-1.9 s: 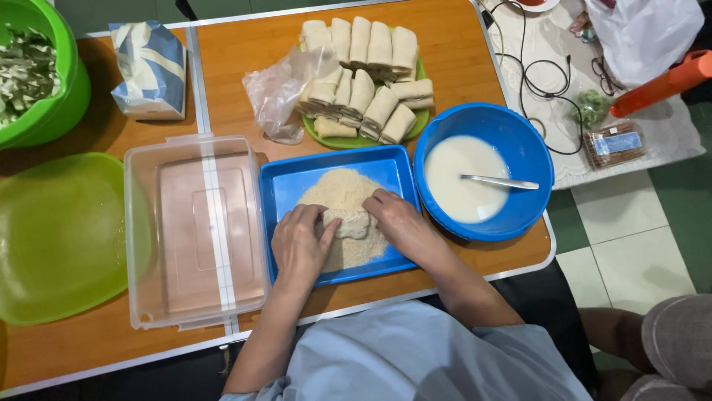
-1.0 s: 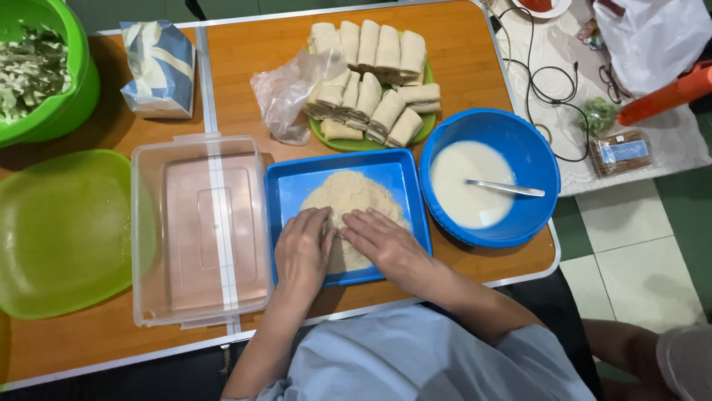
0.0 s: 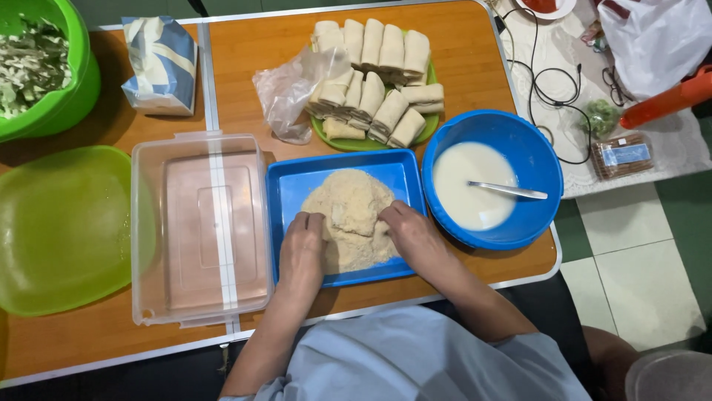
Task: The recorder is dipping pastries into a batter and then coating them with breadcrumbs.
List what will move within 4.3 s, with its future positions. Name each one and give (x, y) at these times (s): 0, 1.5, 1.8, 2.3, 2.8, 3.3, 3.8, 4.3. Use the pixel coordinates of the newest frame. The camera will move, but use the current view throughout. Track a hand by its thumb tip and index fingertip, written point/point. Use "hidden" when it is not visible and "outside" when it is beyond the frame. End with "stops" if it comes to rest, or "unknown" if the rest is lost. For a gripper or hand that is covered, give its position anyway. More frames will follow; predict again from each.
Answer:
left hand: (317, 240)/(319, 216) (345, 223)/(319, 192) (344, 217)/(333, 191) (341, 236)/(350, 206) (336, 219)/(343, 196) (332, 249)/(324, 192) (326, 219)/(333, 186) (352, 240)/(343, 198)
right hand: (392, 230)/(382, 219) (358, 211)/(362, 183) (358, 217)/(352, 199) (376, 242)/(357, 222) (366, 224)/(353, 207) (381, 256)/(368, 246) (360, 223)/(350, 205) (356, 240)/(350, 200)

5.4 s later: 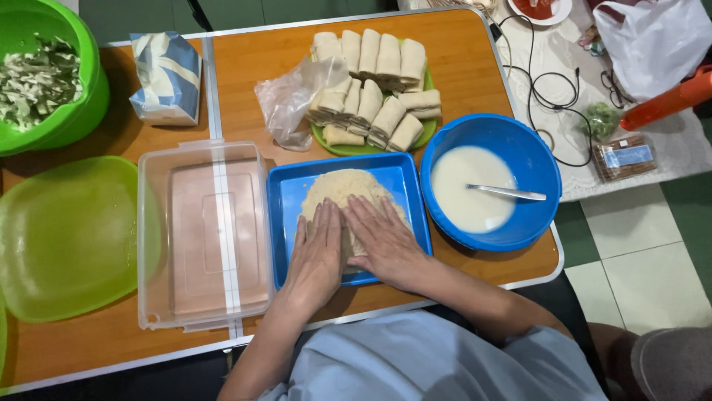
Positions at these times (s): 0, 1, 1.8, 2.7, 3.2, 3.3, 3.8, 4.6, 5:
left hand: (339, 249)/(331, 205) (339, 249)/(318, 208) (321, 230)/(328, 210) (339, 242)/(336, 203) (333, 238)/(327, 197) (332, 237)/(327, 197) (326, 239)/(318, 196) (349, 248)/(341, 206) (351, 253)/(347, 208)
right hand: (353, 265)/(346, 211) (372, 244)/(375, 199) (365, 228)/(356, 216) (353, 264)/(348, 213) (342, 256)/(339, 203) (341, 257)/(339, 203) (337, 260)/(326, 208) (351, 267)/(351, 209) (354, 262)/(361, 204)

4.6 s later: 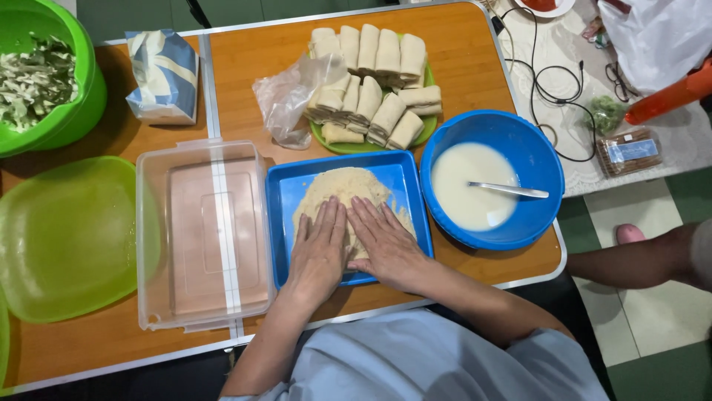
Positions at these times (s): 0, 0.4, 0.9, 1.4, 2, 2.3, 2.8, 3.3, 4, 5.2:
pale rolled pastry: hidden hidden hidden (348, 214) (350, 219) (348, 220) (347, 215) (349, 226) hidden (349, 228)
left hand: (349, 248)/(341, 206) (351, 253)/(347, 208) (352, 252)/(346, 208) (343, 228)/(326, 193) (342, 233)/(335, 195) (341, 234)/(339, 197) (326, 226)/(328, 209) (337, 238)/(331, 228) (335, 239)/(330, 205) (321, 245)/(322, 225)
right hand: (351, 267)/(351, 209) (354, 262)/(361, 204) (354, 261)/(356, 205) (356, 230)/(354, 189) (356, 238)/(349, 196) (356, 239)/(344, 201) (361, 235)/(354, 202) (384, 228)/(373, 221) (355, 258)/(339, 227) (379, 234)/(373, 226)

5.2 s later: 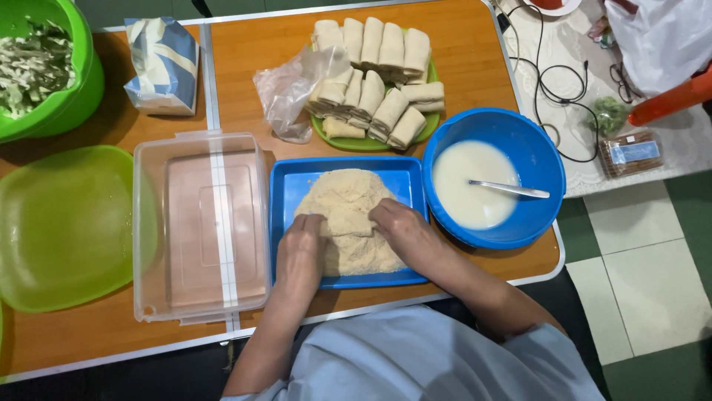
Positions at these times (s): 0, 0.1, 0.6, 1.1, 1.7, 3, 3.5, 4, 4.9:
pale rolled pastry: (349, 224) (346, 223) (355, 215) (358, 208) (357, 213) (346, 206) (354, 215) (351, 219) (351, 221)
left hand: (321, 241)/(322, 220) (321, 232)/(324, 211) (337, 227)/(341, 203) (358, 223)/(350, 192) (357, 220)/(348, 201) (338, 210)/(331, 185) (338, 219)/(329, 185) (346, 227)/(343, 211) (346, 225)/(342, 212)
right hand: (379, 231)/(374, 222) (368, 234)/(361, 221) (364, 231)/(356, 206) (364, 223)/(360, 202) (357, 228)/(357, 204) (354, 230)/(346, 192) (360, 222)/(350, 205) (355, 233)/(351, 208) (356, 227)/(346, 207)

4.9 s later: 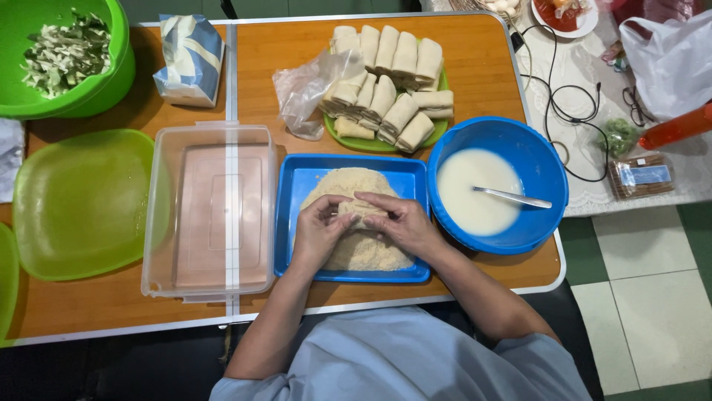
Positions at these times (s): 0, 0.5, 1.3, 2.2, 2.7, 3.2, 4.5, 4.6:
pale rolled pastry: (360, 213) (360, 215) (358, 216) (354, 219) (252, 186) (236, 154) (249, 150) (249, 150)
left hand: (356, 217)/(352, 205) (353, 211)/(352, 205) (359, 218)/(355, 204) (354, 227)/(348, 211) (247, 192)/(237, 174) (233, 151)/(228, 147) (239, 146)/(230, 138) (237, 143)/(230, 140)
right hand: (365, 218)/(356, 198) (366, 218)/(357, 198) (368, 215)/(359, 203) (379, 213)/(369, 196) (368, 233)/(358, 216) (363, 233)/(354, 215) (361, 235)/(354, 220) (364, 232)/(358, 222)

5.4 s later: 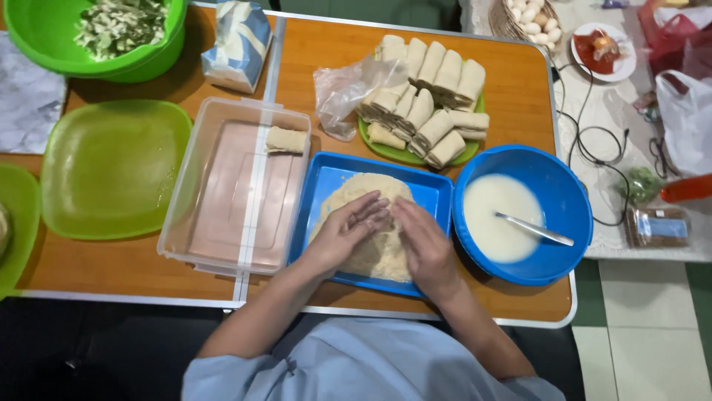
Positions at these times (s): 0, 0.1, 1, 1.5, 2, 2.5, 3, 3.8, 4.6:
left hand: (371, 223)/(377, 194) (375, 230)/(388, 199) (371, 227)/(381, 214) (370, 232)/(373, 224) (370, 226)/(373, 226) (367, 228)/(374, 223) (375, 229)/(383, 223) (387, 235)/(377, 229) (374, 216)/(391, 193)
right hand: (398, 233)/(394, 210) (386, 244)/(385, 208) (400, 235)/(399, 229) (403, 240)/(400, 230) (407, 234)/(406, 228) (403, 237)/(403, 229) (407, 237)/(401, 228) (405, 237)/(404, 234) (421, 242)/(415, 224)

